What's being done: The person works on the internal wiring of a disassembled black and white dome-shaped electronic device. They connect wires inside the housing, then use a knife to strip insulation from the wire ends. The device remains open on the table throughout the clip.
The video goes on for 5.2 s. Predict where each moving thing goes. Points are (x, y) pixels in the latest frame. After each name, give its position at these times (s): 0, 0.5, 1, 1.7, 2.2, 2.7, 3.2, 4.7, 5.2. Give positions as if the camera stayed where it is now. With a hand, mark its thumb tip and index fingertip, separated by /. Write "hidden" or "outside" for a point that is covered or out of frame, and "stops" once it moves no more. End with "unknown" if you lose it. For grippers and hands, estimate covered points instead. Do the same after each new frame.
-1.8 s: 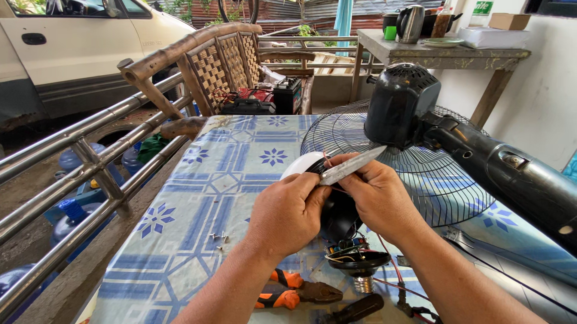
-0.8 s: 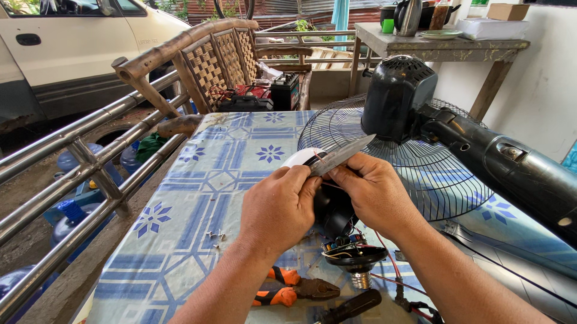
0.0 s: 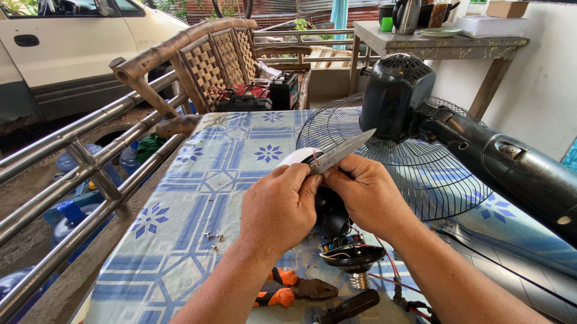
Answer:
steel kitchen knife: (331, 157) (291, 162) (337, 162) (338, 164) (339, 161) (334, 163) (333, 156) (310, 148) (332, 159)
thin red and black wire: (317, 159) (320, 171) (322, 158) (324, 156) (322, 157) (327, 178) (331, 177) (322, 171) (328, 180)
left hand: (317, 179)/(309, 180) (283, 171)/(278, 173) (323, 185)/(316, 185) (321, 188)/(317, 179) (319, 185)/(314, 174) (313, 184)/(308, 177) (311, 182)/(308, 174) (297, 173)/(294, 169) (312, 183)/(308, 173)
right hand: (323, 173)/(314, 172) (333, 170)/(323, 167) (331, 167)/(323, 164) (330, 167)/(323, 162) (330, 167)/(320, 168) (329, 168)/(319, 171) (333, 167)/(324, 165) (331, 167)/(322, 160) (330, 166)/(319, 163)

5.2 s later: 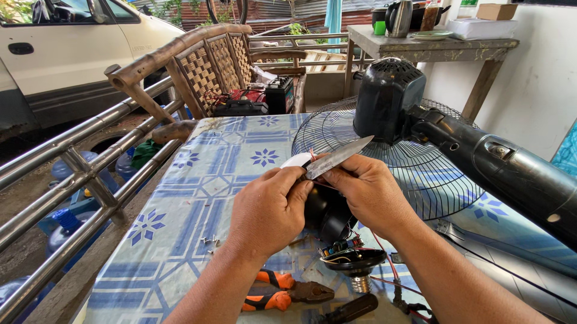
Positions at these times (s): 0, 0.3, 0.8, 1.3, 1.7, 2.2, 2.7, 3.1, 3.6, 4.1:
steel kitchen knife: (326, 162) (325, 161) (288, 159) (333, 166) (332, 166) (291, 164) (335, 166) (332, 164) (332, 165) (325, 160)
thin red and black wire: (323, 183) (322, 184) (317, 181) (316, 161) (317, 161) (316, 177) (316, 160) (315, 158) (314, 161) (318, 180)
left hand: (307, 186)/(302, 176) (307, 186)/(304, 176) (283, 173)/(285, 173) (313, 189)/(310, 178) (312, 190)/(307, 177) (286, 170)/(285, 162) (316, 190)/(313, 179) (311, 188)/(308, 179) (312, 188)/(310, 178) (302, 177)/(298, 174)

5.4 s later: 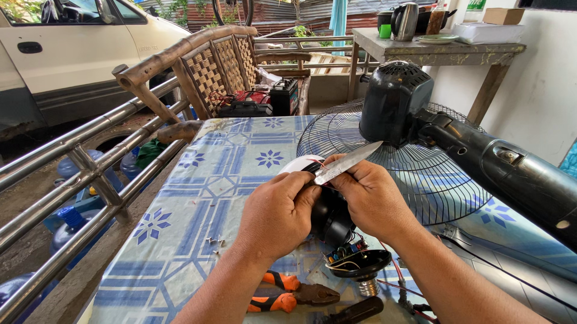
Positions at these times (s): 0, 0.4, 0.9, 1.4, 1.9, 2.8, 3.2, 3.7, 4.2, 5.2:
steel kitchen knife: (335, 167) (267, 140) (337, 168) (334, 167) (270, 142) (336, 169) stops
black and white dome-shaped bulb device: (325, 204) (312, 200) (325, 203) (321, 202) (313, 199) (325, 202) stops
thin red and black wire: (320, 166) (319, 180) (320, 164) (321, 164) (324, 177) (320, 165) stops
left hand: (316, 190)/(312, 180) (268, 157)/(267, 153) (316, 191)/(313, 181) (313, 188)/(309, 180) (269, 162)/(269, 161) (318, 188)/(317, 183) (314, 182)/(311, 179) (317, 189)/(315, 181) (320, 188)/(319, 177) (316, 184)/(314, 178)

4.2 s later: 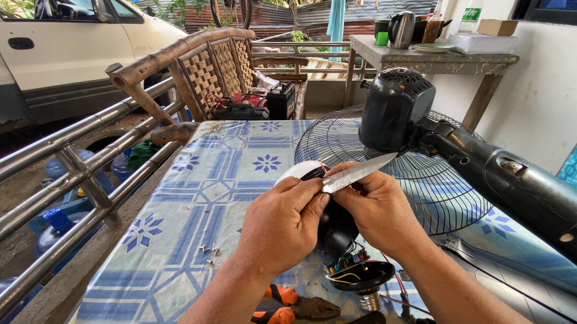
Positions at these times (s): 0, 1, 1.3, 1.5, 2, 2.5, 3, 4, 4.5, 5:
steel kitchen knife: (344, 177) (342, 176) (337, 175) (336, 174) (334, 174) (303, 147) (296, 153) (319, 165) (340, 174) (338, 174)
thin red and black wire: (325, 169) (325, 174) (323, 174) (323, 175) (327, 188) (324, 178) (315, 183) (322, 183) (323, 175) (323, 174)
left hand: (324, 198)/(322, 186) (319, 194)/(317, 186) (318, 193)/(316, 189) (317, 193)/(315, 189) (315, 195)/(313, 190) (301, 180)/(298, 185) (305, 183)/(313, 184) (316, 195)/(312, 199) (333, 200)/(317, 209) (324, 188)/(314, 203)
right hand: (334, 188)/(327, 180) (333, 184)/(324, 181) (333, 183)/(323, 183) (332, 183)/(322, 182) (333, 182)/(322, 179) (330, 188)/(325, 184) (322, 195)/(316, 192) (330, 185)/(323, 183) (338, 181)/(325, 177) (341, 181)/(327, 177)

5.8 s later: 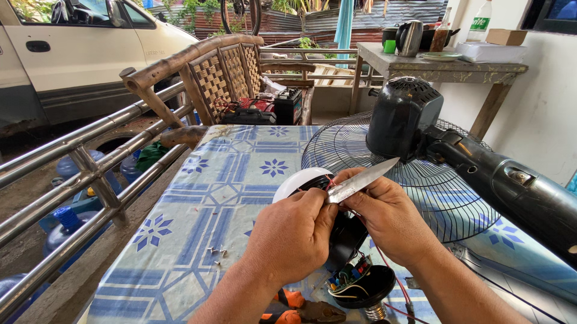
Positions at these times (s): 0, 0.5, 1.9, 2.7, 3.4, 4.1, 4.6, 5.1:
steel kitchen knife: (349, 185) (343, 187) (331, 189) (337, 186) (301, 179) (291, 162) (300, 161) (298, 160)
thin red and black wire: (332, 183) (332, 181) (340, 203) (328, 182) (342, 200) (324, 191) stops
left hand: (332, 207)/(321, 215) (326, 205)/(314, 211) (315, 211)/(311, 217) (321, 210)/(309, 221) (298, 198)/(288, 209) (316, 185)/(319, 192) (318, 194)/(323, 194) (321, 192)/(325, 195)
right hand: (344, 192)/(334, 186) (343, 190)/(331, 189) (346, 188)/(331, 185) (338, 191)/(328, 186) (349, 188)/(340, 185) (330, 198)/(324, 196) (334, 194)/(324, 193) (335, 193)/(328, 189)

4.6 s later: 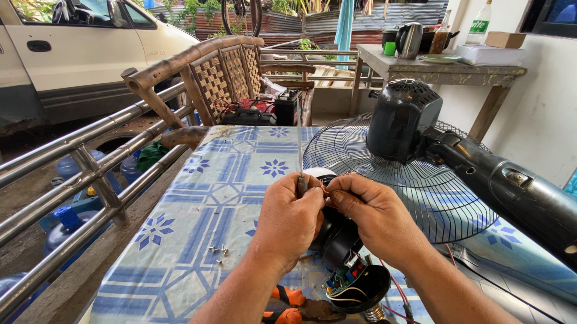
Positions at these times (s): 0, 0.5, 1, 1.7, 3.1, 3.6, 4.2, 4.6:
steel kitchen knife: (300, 162) (298, 161) (298, 162) (345, 194) (345, 191) (345, 193) (344, 193) (341, 196)
left hand: (318, 195)/(323, 195) (321, 193)/(325, 196) (320, 192)/(322, 196) (329, 217)/(320, 206) (327, 212)/(319, 216) stops

